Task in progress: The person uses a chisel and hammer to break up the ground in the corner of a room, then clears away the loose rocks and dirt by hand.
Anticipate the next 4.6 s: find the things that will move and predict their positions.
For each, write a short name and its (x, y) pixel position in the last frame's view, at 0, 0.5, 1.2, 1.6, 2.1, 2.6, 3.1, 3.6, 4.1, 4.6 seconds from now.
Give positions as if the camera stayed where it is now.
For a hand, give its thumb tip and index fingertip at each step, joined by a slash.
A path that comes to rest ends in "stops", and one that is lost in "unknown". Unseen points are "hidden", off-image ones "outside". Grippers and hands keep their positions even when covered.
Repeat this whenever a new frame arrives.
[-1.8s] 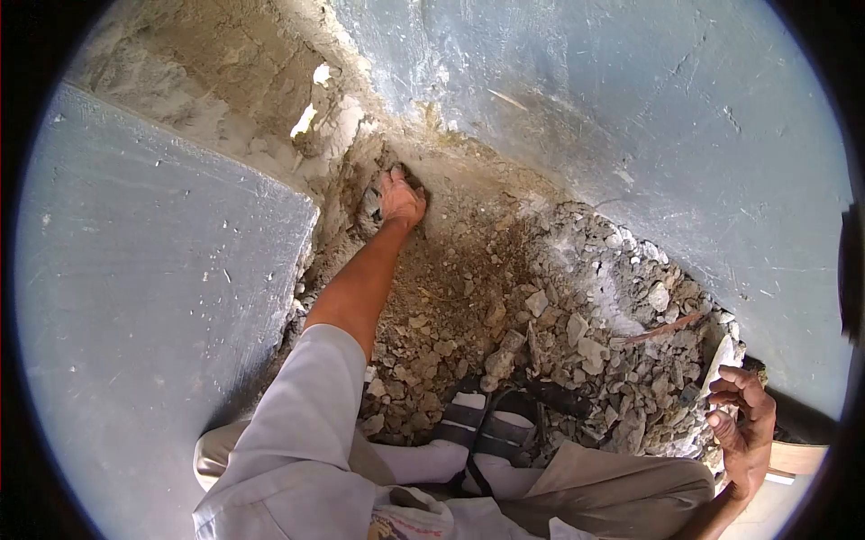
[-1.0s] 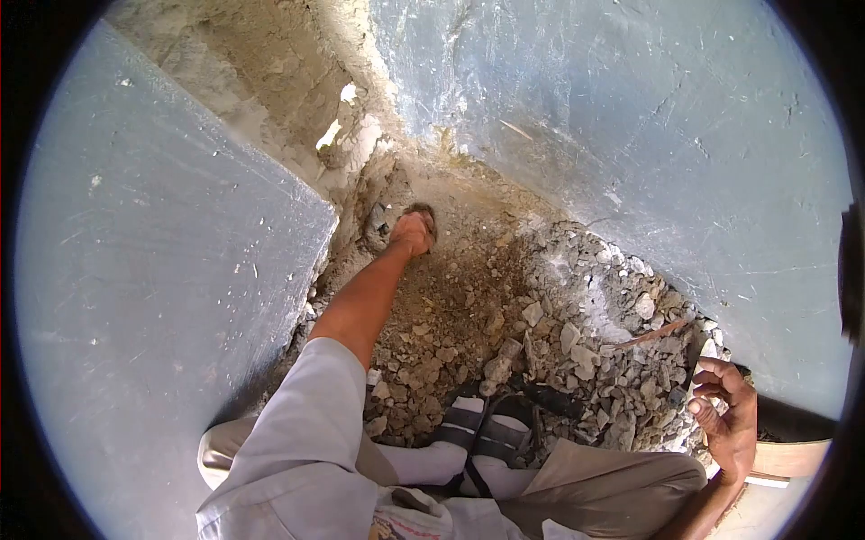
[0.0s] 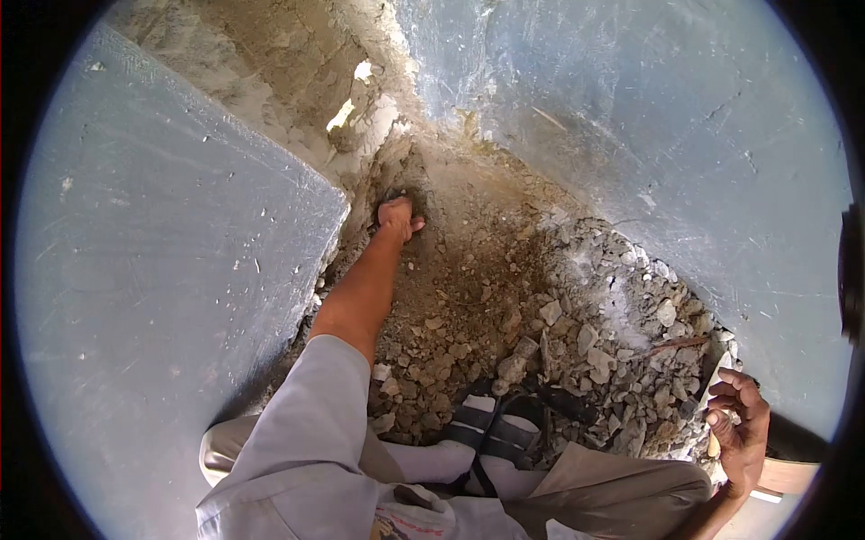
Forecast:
left hand: (407, 205)/(408, 204) (410, 213)/(413, 204) (412, 216)/(419, 205) (407, 219)/(414, 208) (415, 218)/(420, 207) (411, 213)/(416, 207) (405, 216)/(406, 210) (412, 212)/(416, 206) (414, 210)/(417, 203) (520, 340)/(499, 329)
right hand: (708, 415)/(727, 378) (704, 402)/(721, 367) (701, 403)/(720, 366) (701, 404)/(719, 367) (698, 405)/(717, 367) (699, 400)/(718, 365) (697, 399)/(715, 362) (694, 395)/(713, 361) (699, 410)/(717, 373) (679, 438)/(694, 399)

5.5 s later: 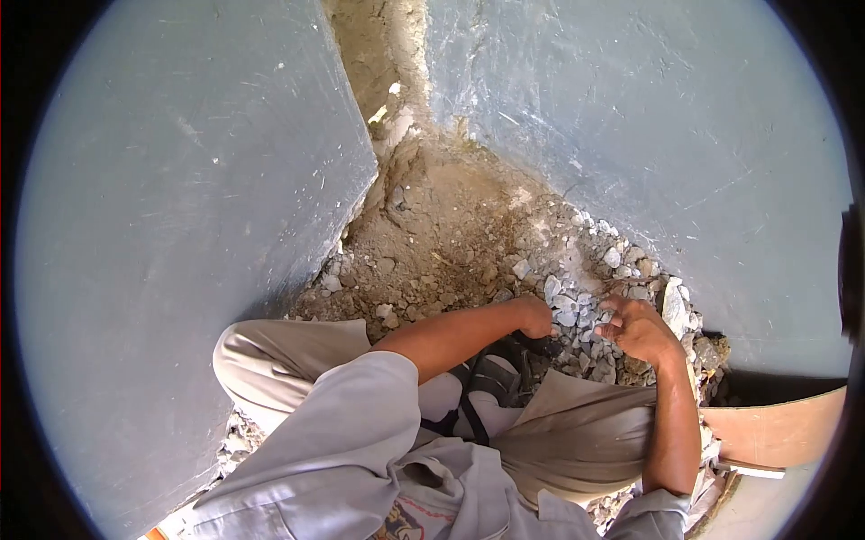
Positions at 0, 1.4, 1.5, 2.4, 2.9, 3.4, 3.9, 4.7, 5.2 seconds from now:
steel chisel: hidden (461, 223) (451, 222) (433, 224) (431, 223) (432, 216) (436, 223) (574, 319) (572, 320)
left hand: (553, 336)/(533, 327) (431, 209)/(426, 201) (421, 211)/(416, 204) (415, 217)/(427, 213) (408, 225)/(411, 224) (408, 218)/(410, 216) (407, 201)/(408, 199) (407, 194)/(408, 196) (412, 182)/(412, 189)
right hand: (601, 334)/(606, 308) (461, 223)/(456, 213) (448, 221)/(442, 210) (424, 199)/(426, 201) (425, 227)/(429, 224) (431, 219)/(431, 215) (447, 233)/(446, 226) (594, 312)/(581, 303) (596, 310)/(585, 301)

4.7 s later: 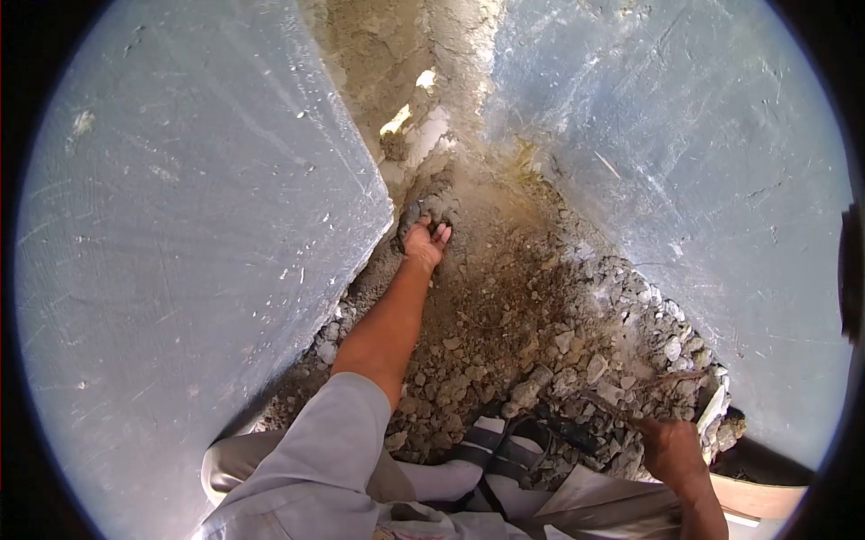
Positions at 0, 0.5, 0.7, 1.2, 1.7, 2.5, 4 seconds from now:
steel chisel: (616, 412) (620, 405) (618, 410) (613, 414) (631, 419) (596, 347) (464, 225)
brown rock chunk: (432, 212) (439, 206) (447, 205) (576, 294) (585, 405) (585, 405) hidden
left hand: (426, 215)/(427, 216) (434, 201)/(433, 209) (436, 201)/(435, 206) (580, 312)/(566, 291) (465, 226)/(461, 222) (436, 210)/(428, 208) (433, 207)/(443, 211)
right hand: (649, 439)/(637, 424) (650, 433)/(640, 417) (645, 438)/(635, 419) (637, 442)/(626, 423) (663, 444)/(654, 426) (632, 378)/(625, 358) (483, 238)/(481, 229)

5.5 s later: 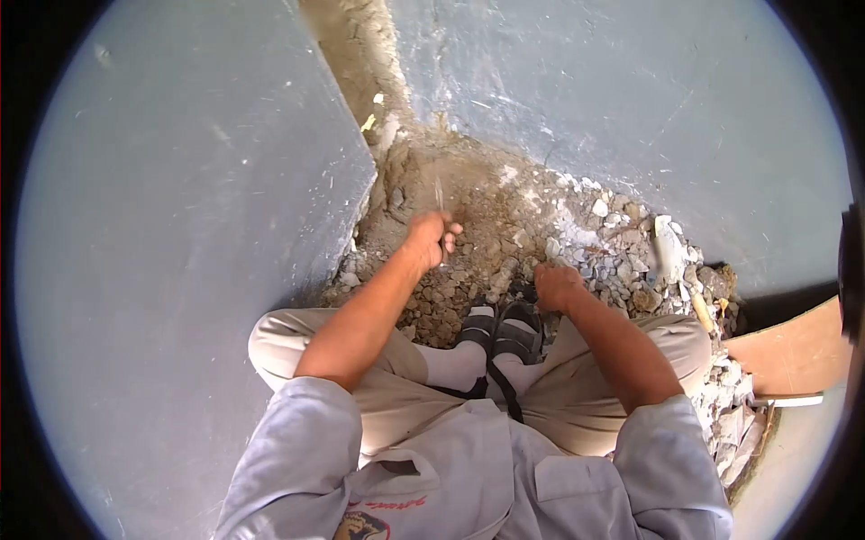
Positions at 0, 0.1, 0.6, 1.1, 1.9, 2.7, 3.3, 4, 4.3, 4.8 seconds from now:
steel chisel: (442, 220) (434, 238) (418, 255) (416, 251) (400, 215) stops
hammer with black wrapped handle: (531, 288) (526, 288) (519, 283) (510, 222) (498, 230) (436, 242) (431, 252) (389, 238) (385, 239) (422, 253)
left hand: (445, 217)/(450, 219) (438, 235)/(442, 237) (420, 247)/(424, 246) (409, 240)/(415, 239) (395, 209)/(399, 209) (397, 214)/(408, 213) (396, 214)/(402, 214) (397, 197)/(407, 199) (401, 193)/(408, 197) (402, 214)/(409, 217)
right hand: (537, 308)/(544, 278) (535, 311)/(540, 285) (528, 294)/(530, 280) (500, 247)/(502, 235) (479, 240)/(480, 226) (419, 234)/(431, 222) (427, 245)/(432, 232) (410, 243)/(408, 224) (409, 246)/(407, 228) (423, 251)/(431, 244)

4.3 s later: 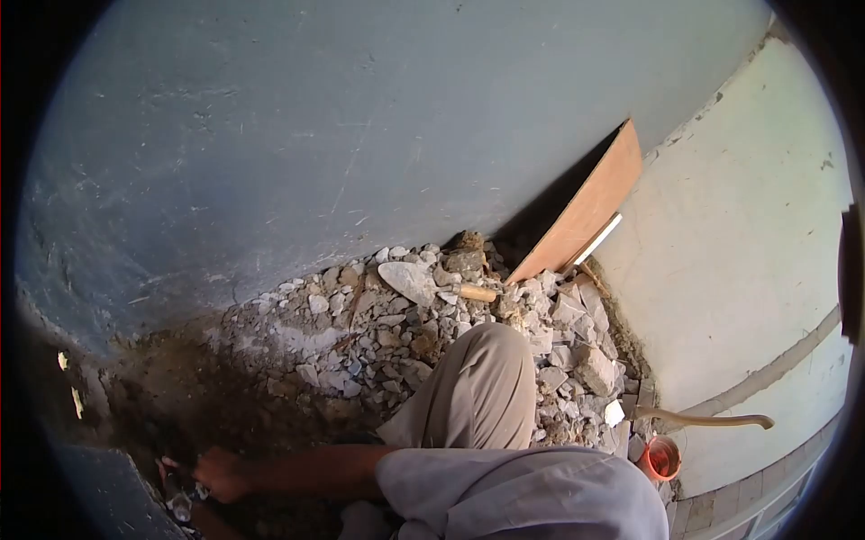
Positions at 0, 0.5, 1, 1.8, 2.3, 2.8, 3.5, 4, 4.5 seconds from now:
steel chisel: (178, 459) (179, 458) (188, 452) (162, 429) (156, 421) (156, 418) (164, 426) (166, 429) (171, 438)
hammer with black wrapped handle: (193, 494) (219, 484) (223, 452) (198, 439) (217, 409) (228, 375) (196, 429) (199, 435) (202, 439)
left hand: (157, 440)/(164, 438) (175, 455)/(181, 450) (179, 449)/(178, 443) (150, 430)/(153, 426) (144, 420)/(151, 413) (145, 417)/(151, 408) (156, 425)/(161, 415) (158, 432)/(164, 419) (165, 440)/(172, 429)
right hand: (217, 491)/(197, 477) (232, 489)/(228, 475) (233, 471)/(234, 458) (190, 457)/(196, 455) (178, 427)/(182, 420) (185, 396)/(187, 398) (197, 450)/(201, 447) (198, 455)/(199, 448) (201, 458)/(209, 459)

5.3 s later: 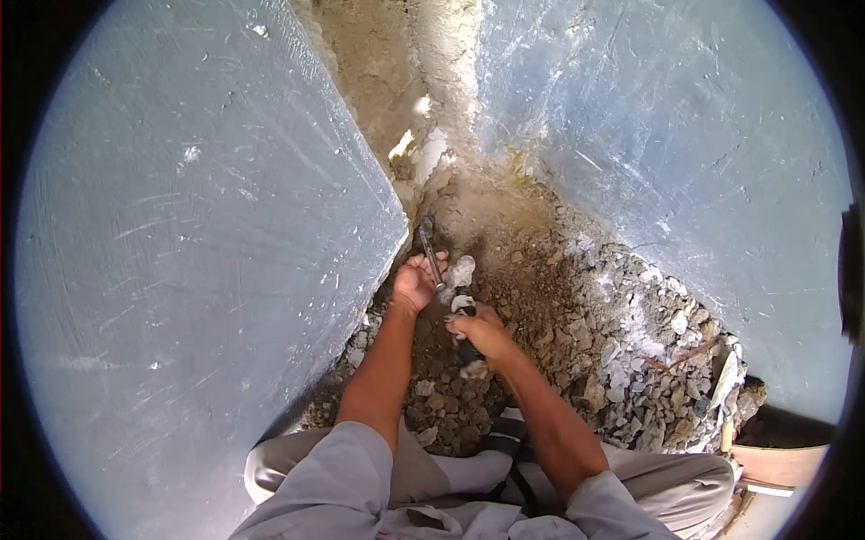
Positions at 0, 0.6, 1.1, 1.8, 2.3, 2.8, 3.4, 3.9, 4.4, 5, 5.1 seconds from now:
steel chisel: (431, 256) (444, 268) (450, 270) (488, 287) (518, 353) (426, 391) (412, 393) (412, 402) (417, 408) (410, 401) (411, 400)
hammer with black wrapped handle: (464, 306) (519, 308) (533, 312) (579, 342) (669, 397) stops
left hand: (423, 252)/(442, 255) (443, 254)/(444, 252) (445, 253)/(444, 251) (486, 261)/(484, 266) (473, 355)/(466, 338) (380, 410)/(373, 397) (384, 411)/(381, 380) (391, 427)/(382, 386) stops
right hand: (458, 318)/(461, 315) (502, 326)/(513, 312) (516, 328)/(529, 321) (592, 372)/(609, 360) (688, 418)/(687, 406) (733, 428)/(743, 392) (736, 417)/(745, 385) (736, 413)/(745, 379) (728, 405)/(735, 371) stops

